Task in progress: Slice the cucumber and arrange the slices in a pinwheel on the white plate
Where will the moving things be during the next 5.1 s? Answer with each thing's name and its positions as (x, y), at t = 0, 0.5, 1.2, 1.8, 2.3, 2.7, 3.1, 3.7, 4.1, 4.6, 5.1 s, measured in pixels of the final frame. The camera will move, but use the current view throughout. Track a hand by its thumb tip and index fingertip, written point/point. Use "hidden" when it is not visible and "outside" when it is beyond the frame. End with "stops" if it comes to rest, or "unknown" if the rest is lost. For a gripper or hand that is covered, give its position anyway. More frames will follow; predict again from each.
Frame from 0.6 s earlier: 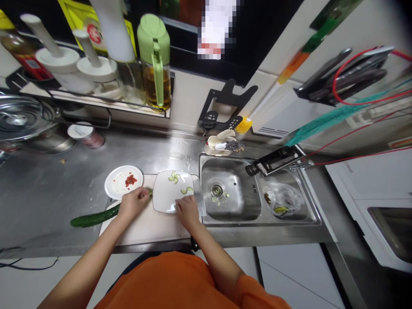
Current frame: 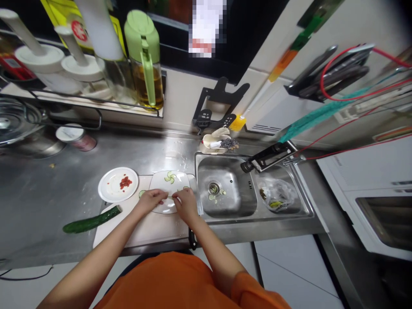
thin cucumber slice: (170, 197) (179, 200) (184, 189) stops
thin cucumber slice: hidden (144, 194) (144, 194) (144, 194) (144, 194) (144, 194) (144, 194) (144, 194) (144, 194) (145, 194) (162, 198)
left hand: (169, 192)/(167, 198) (178, 197)/(177, 195) (179, 187)/(181, 186) (181, 186)/(182, 185) (181, 186)/(182, 186) (181, 186)/(181, 186) (170, 184)/(170, 183) (140, 195)/(141, 192) (140, 194)/(142, 192) (141, 195)/(142, 195) (160, 198)/(160, 197)
right hand: (174, 197)/(172, 198) (183, 200)/(180, 200) (189, 192)/(187, 192) (189, 191)/(187, 192) (188, 192)/(186, 191) (188, 192)/(186, 192) (189, 194)/(186, 196) (178, 206)/(177, 209) (178, 208)/(177, 210) (175, 206)/(173, 207) (166, 197)/(163, 197)

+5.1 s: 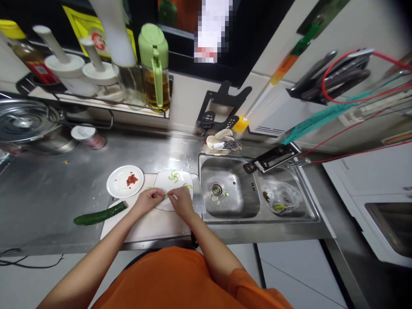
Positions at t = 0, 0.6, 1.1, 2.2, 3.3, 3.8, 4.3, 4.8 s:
thin cucumber slice: (166, 196) (172, 197) (174, 201) (171, 205) stops
thin cucumber slice: hidden (148, 191) (148, 191) (148, 191) (148, 191) (149, 192) (157, 191) (167, 193)
left hand: (164, 196)/(164, 195) (170, 194)/(170, 193) (170, 197)/(171, 198) (169, 198)/(169, 201) (144, 191)/(145, 192) (146, 190)/(147, 190) (156, 190)/(155, 189) (167, 188)/(166, 194)
right hand: (170, 195)/(167, 194) (176, 198)/(173, 198) (178, 203)/(176, 202) (173, 212)/(172, 212) (175, 210)/(175, 211) (176, 210)/(175, 210) (173, 198)/(170, 196) (171, 191)/(170, 192)

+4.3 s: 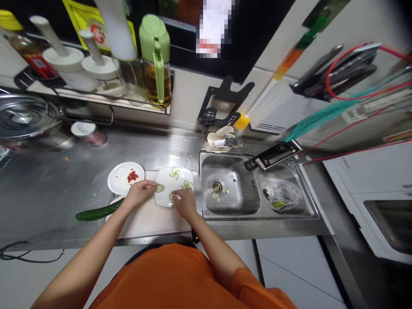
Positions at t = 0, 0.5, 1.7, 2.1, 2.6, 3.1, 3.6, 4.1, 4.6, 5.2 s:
thin cucumber slice: (158, 188) (169, 190) (172, 198) stops
thin cucumber slice: hidden (149, 188) (149, 188) (149, 188) (149, 188) (149, 188) (149, 188) (149, 188) (149, 190) (158, 193)
left hand: (158, 187)/(156, 186) (168, 185)/(167, 191) (168, 201)/(169, 198) (169, 201)/(170, 200) (168, 202)/(169, 202) (168, 201)/(169, 202) (166, 201)/(169, 202) (147, 190)/(146, 191) (147, 192)/(146, 193) (159, 194)/(156, 194)
right hand: (174, 195)/(172, 193) (172, 188)/(171, 189) (176, 194)/(174, 196) (176, 194)/(175, 196) (176, 194)/(175, 197) (175, 194)/(176, 197) (176, 195)/(176, 198) (179, 200)/(178, 202) (177, 202)/(176, 203) (161, 191)/(160, 192)

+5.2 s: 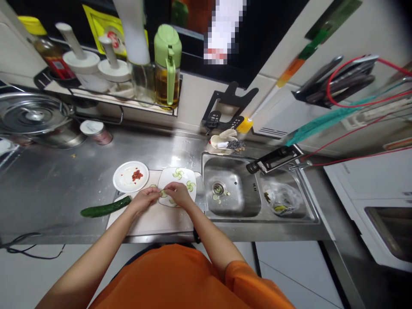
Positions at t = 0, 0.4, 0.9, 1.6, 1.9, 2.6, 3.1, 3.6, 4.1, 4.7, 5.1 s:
thin cucumber slice: (162, 192) (162, 192) (165, 187) stops
thin cucumber slice: (153, 186) (153, 186) (153, 186) (153, 186) (153, 186) (153, 186) (153, 186) (155, 187) (155, 190) (162, 194) (163, 195)
left hand: (163, 193)/(160, 193) (162, 189)/(164, 192) (163, 188)/(162, 186) (160, 186)/(160, 185) (160, 185)/(159, 185) (160, 185)/(160, 185) (151, 185)/(151, 182) (153, 188)/(151, 188) (153, 190)/(152, 191) (161, 191)/(160, 193) unknown
right hand: (165, 190)/(164, 191) (164, 189)/(165, 190) (169, 186)/(169, 185) (169, 180)/(168, 183) (169, 181)/(169, 183) (172, 190)/(168, 185) (175, 190)/(171, 188) (174, 199)/(171, 198) (170, 198)/(167, 197) (166, 193)/(164, 194) (166, 193)/(165, 195)

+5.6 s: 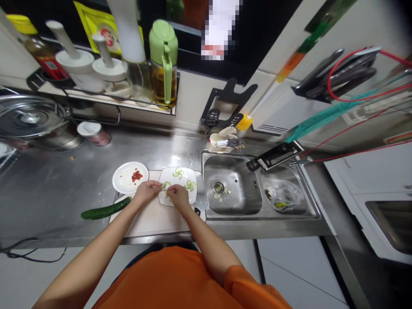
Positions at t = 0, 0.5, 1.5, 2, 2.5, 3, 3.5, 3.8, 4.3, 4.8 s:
left hand: (164, 187)/(161, 187) (162, 182)/(162, 182) (162, 181)/(162, 184) (162, 181)/(162, 182) (155, 179)/(156, 180) (133, 183)/(131, 184) (130, 183)/(129, 186) (130, 186)/(130, 186) (130, 187)/(131, 187) (134, 187)/(136, 186)

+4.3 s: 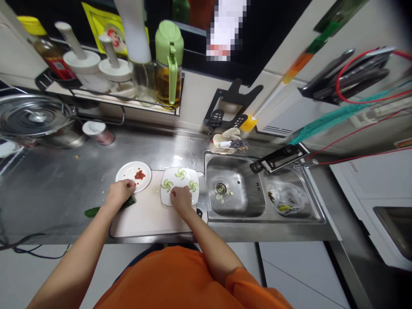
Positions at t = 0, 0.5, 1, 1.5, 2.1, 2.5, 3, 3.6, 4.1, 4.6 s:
small red chili piece: (136, 185) (139, 185) (139, 185) (160, 181) (168, 188) stops
left hand: (133, 187)/(134, 186) (137, 187)/(139, 186) (137, 186)/(138, 184) (158, 185)/(158, 181) (166, 189)/(166, 184) (167, 187)/(166, 187) (166, 186)/(166, 188) (165, 187)/(165, 188) (162, 188)/(163, 189) (134, 187)/(133, 189)
right hand: (175, 193)/(171, 195) (173, 194)/(170, 196) (173, 194)/(171, 196) (172, 187)/(169, 190) (171, 185)/(170, 189) (171, 184)/(168, 185) (170, 183)/(169, 185) (172, 184)/(169, 186) (173, 184)/(171, 187) (174, 192)/(172, 194)

